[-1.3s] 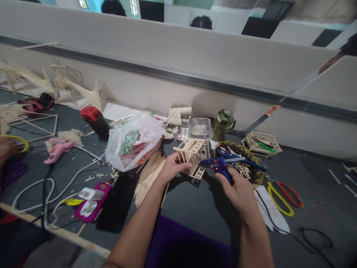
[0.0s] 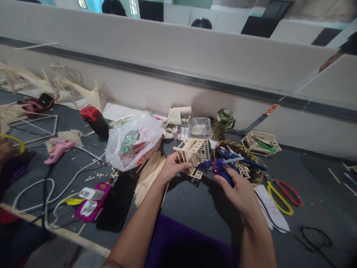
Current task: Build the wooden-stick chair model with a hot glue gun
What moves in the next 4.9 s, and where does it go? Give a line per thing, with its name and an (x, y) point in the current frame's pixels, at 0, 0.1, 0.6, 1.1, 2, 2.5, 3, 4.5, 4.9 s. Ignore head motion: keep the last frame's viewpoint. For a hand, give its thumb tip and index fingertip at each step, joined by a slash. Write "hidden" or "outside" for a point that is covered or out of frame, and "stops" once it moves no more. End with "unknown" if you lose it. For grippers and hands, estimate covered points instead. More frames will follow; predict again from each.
right hand: (218, 176)/(218, 171) (218, 176)/(218, 171) (217, 176)/(217, 171) (217, 179)/(217, 175) (216, 180)/(216, 178) (215, 181)/(216, 178) (216, 181)/(217, 181) (217, 181)/(216, 175) (216, 181)/(216, 175)

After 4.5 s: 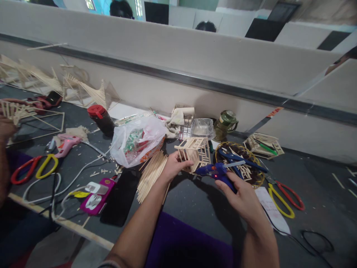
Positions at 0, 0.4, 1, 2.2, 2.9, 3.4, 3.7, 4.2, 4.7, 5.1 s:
wooden-stick chair model: (194, 153) (194, 153) (194, 152) (192, 142) (202, 147) stops
blue hot glue gun: (216, 172) (216, 171) (221, 170) (240, 153) (242, 152) (237, 152) (237, 150) (238, 150) (235, 151) (239, 151)
left hand: (195, 163)/(188, 159) (194, 162)/(188, 158) (196, 157)/(188, 157) (189, 141)/(189, 142) (193, 148)/(196, 148) stops
right hand: (218, 181)/(218, 175) (218, 180)/(218, 175) (221, 180)/(222, 173) (239, 164)/(237, 162) (240, 163)/(238, 163) (236, 163)/(234, 160) stops

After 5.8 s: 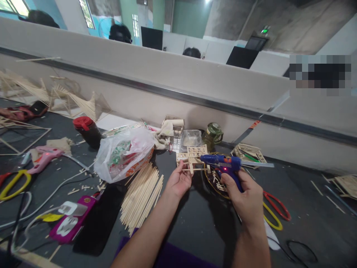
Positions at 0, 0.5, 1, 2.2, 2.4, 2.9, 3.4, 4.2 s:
blue hot glue gun: (225, 163) (227, 163) (229, 164) (234, 165) stops
right hand: (223, 174)/(224, 175) (225, 174)/(225, 176) (227, 175)/(228, 175) (232, 176)/(234, 177) (234, 177)/(233, 177) (233, 176)/(232, 177) (233, 176)/(234, 179) (235, 176)/(237, 178)

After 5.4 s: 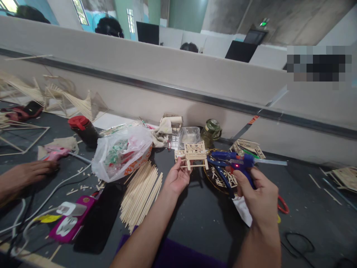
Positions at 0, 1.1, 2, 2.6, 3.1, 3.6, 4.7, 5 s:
right hand: (235, 172)/(235, 174) (227, 170)/(229, 172) (233, 172)/(232, 171) (234, 172)/(234, 173) (234, 172)/(235, 172) (235, 172)/(234, 172) (239, 170)/(237, 168) (239, 169)/(237, 168)

